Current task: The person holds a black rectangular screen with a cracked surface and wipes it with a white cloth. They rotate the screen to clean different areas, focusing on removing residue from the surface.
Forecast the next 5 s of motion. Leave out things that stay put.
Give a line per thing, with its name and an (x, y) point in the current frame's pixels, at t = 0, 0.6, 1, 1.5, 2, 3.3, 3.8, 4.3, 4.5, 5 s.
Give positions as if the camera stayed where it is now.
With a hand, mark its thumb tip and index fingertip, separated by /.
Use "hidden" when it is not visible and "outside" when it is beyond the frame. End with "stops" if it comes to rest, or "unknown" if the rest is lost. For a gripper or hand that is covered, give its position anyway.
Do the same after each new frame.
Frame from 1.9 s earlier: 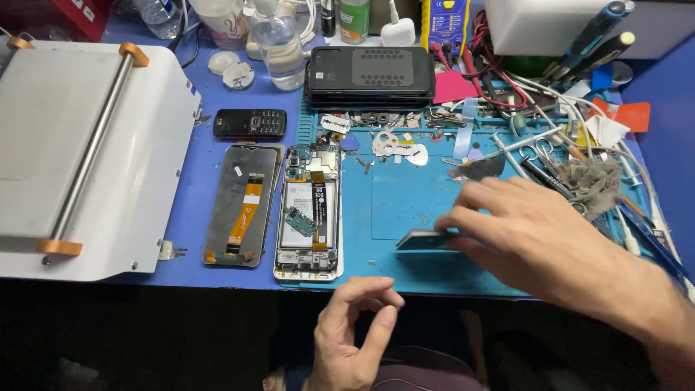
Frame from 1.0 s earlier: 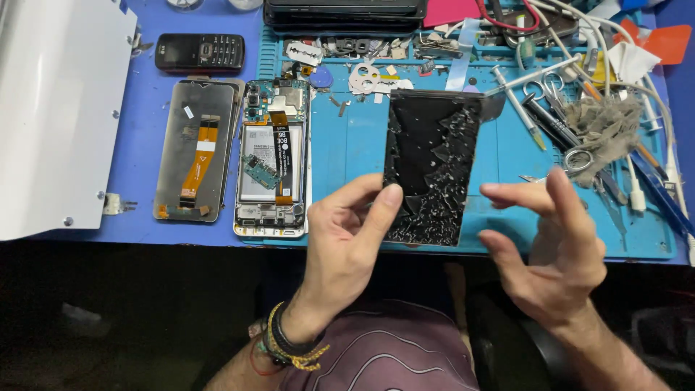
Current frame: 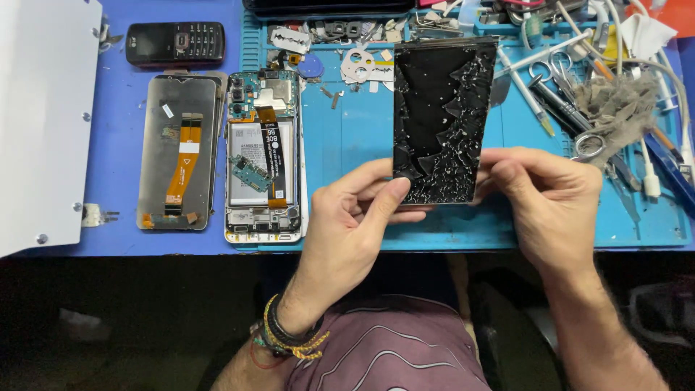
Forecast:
cracked black phone screen: (440, 124) (411, 152) (408, 156) (421, 161) (466, 188) (474, 154) (517, 145) (474, 161) (469, 157) (476, 150)
left hand: (407, 191)/(419, 166) (382, 176)/(375, 151) (381, 183)/(352, 138) (363, 170)/(379, 142) (384, 208)/(413, 228) (397, 224)/(429, 218) (410, 184)/(393, 146) (445, 170)/(448, 153) (434, 162)/(436, 140) (477, 124)/(472, 80)
right hand: (495, 165)/(482, 158) (475, 182)/(471, 173) (481, 180)/(477, 176) (499, 161)/(491, 158) (554, 137)/(532, 153) (564, 131)/(550, 145) (639, 88)/(625, 106) (535, 99)/(527, 106) (568, 108)/(519, 91) (516, 121)/(528, 106)

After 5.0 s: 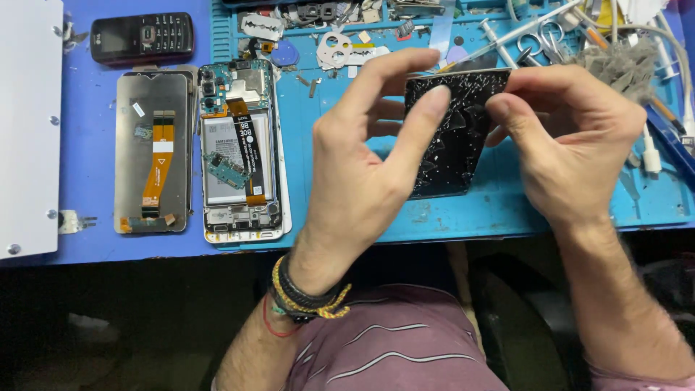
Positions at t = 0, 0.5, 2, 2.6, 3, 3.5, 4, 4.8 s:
left hand: (444, 108)/(436, 60) (473, 82)/(473, 66) (481, 80)/(479, 59) (475, 69)/(490, 40) (470, 83)/(477, 58) (456, 69)/(469, 61) (453, 69)/(469, 65) (456, 74)/(468, 65)
right hand: (493, 103)/(505, 86) (521, 66)/(516, 68) (528, 82)/(519, 67) (503, 96)/(516, 72) (498, 90)/(515, 68) (498, 92)/(511, 69) (499, 70)/(507, 72) (498, 95)/(513, 70)

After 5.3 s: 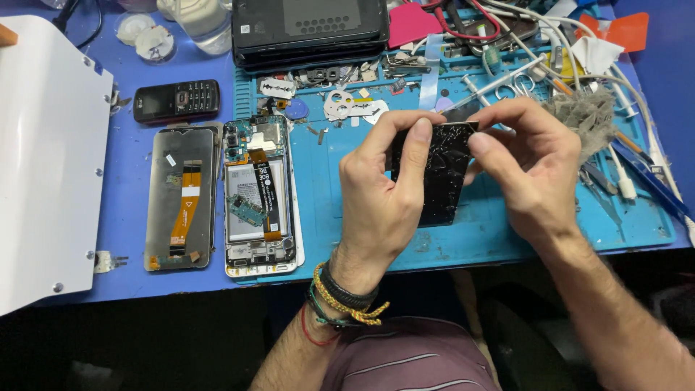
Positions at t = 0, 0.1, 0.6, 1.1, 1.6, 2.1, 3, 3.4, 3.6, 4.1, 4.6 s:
left hand: (429, 132)/(438, 125) (426, 131)/(439, 125) (430, 123)/(446, 100) (460, 132)/(457, 120) (476, 129)/(453, 131) (455, 131)/(453, 118) (456, 121)/(446, 121) (451, 125)/(445, 120) (449, 132)/(445, 116) (455, 131)/(443, 127) (445, 117)/(442, 127)
right hand: (478, 145)/(477, 122) (473, 135)/(474, 126) (459, 151)/(471, 125) (460, 154)/(467, 124) (468, 145)/(469, 135) (470, 131)/(462, 135) (464, 137)/(463, 133) (484, 132)/(465, 127) (464, 127)/(463, 129) (477, 149)/(468, 131) (453, 138)/(461, 132)

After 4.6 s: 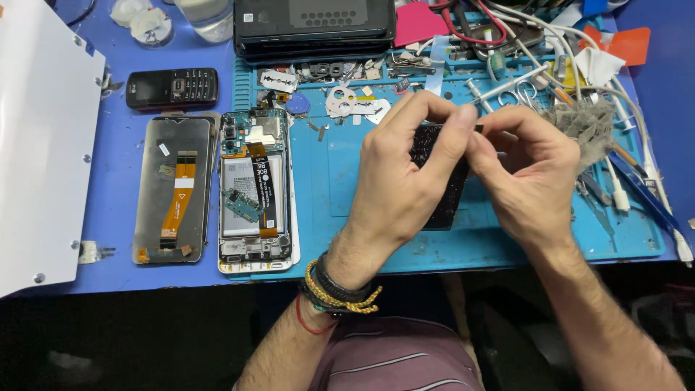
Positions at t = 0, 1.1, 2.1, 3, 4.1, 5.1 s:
left hand: (469, 121)/(462, 131) (470, 131)/(461, 128) (459, 139)/(459, 122) (452, 149)/(456, 121) (462, 139)/(450, 122) (447, 141)/(451, 125)
right hand: (466, 142)/(475, 136) (471, 163)/(476, 131) (483, 132)/(474, 132) (474, 135)/(471, 129) (482, 158)/(474, 131) (467, 149)/(468, 143)

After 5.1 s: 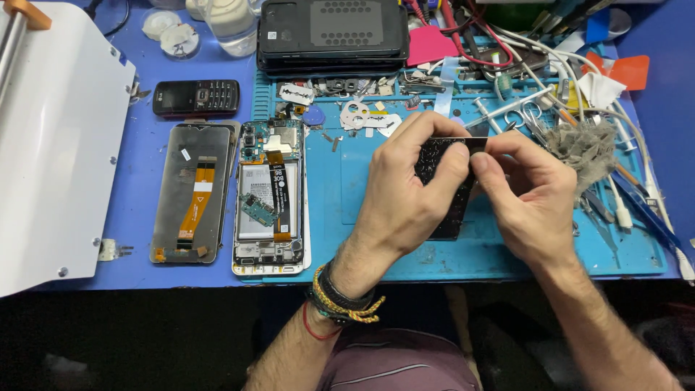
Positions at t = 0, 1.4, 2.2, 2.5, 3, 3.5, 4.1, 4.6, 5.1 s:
left hand: (460, 155)/(464, 140) (456, 142)/(464, 140) (450, 158)/(464, 143) (473, 149)/(456, 143) (438, 154)/(457, 138) (457, 142)/(448, 139) (479, 143)/(445, 142) (464, 137)/(452, 140) (458, 139)/(447, 141)
right hand: (476, 164)/(477, 159) (464, 150)/(471, 148) (468, 150)/(470, 147) (464, 161)/(468, 148) (463, 147)/(464, 145) (459, 180)/(467, 143) (457, 172)/(462, 145) (453, 146)/(450, 142) (478, 148)/(462, 140)

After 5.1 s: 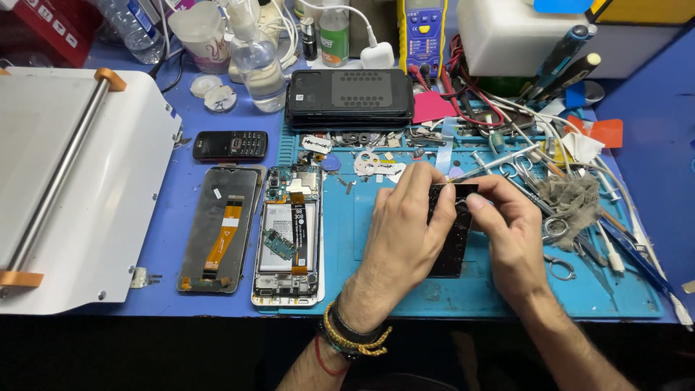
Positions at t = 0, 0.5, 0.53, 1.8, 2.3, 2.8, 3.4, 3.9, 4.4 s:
left hand: (454, 187)/(446, 189) (468, 189)/(439, 195) (464, 188)/(439, 195) (437, 197)/(447, 191) (446, 190)/(442, 191) (444, 185)/(438, 189) (429, 202)/(437, 190) (436, 179)/(435, 189) (436, 184)/(438, 184)
right hand: (473, 196)/(459, 189) (449, 207)/(449, 194) (446, 212)/(449, 193) (444, 195)/(447, 197) (456, 213)/(452, 196) (445, 197)/(445, 191) (446, 192)/(443, 194) (438, 216)/(442, 192) (446, 199)/(441, 187)

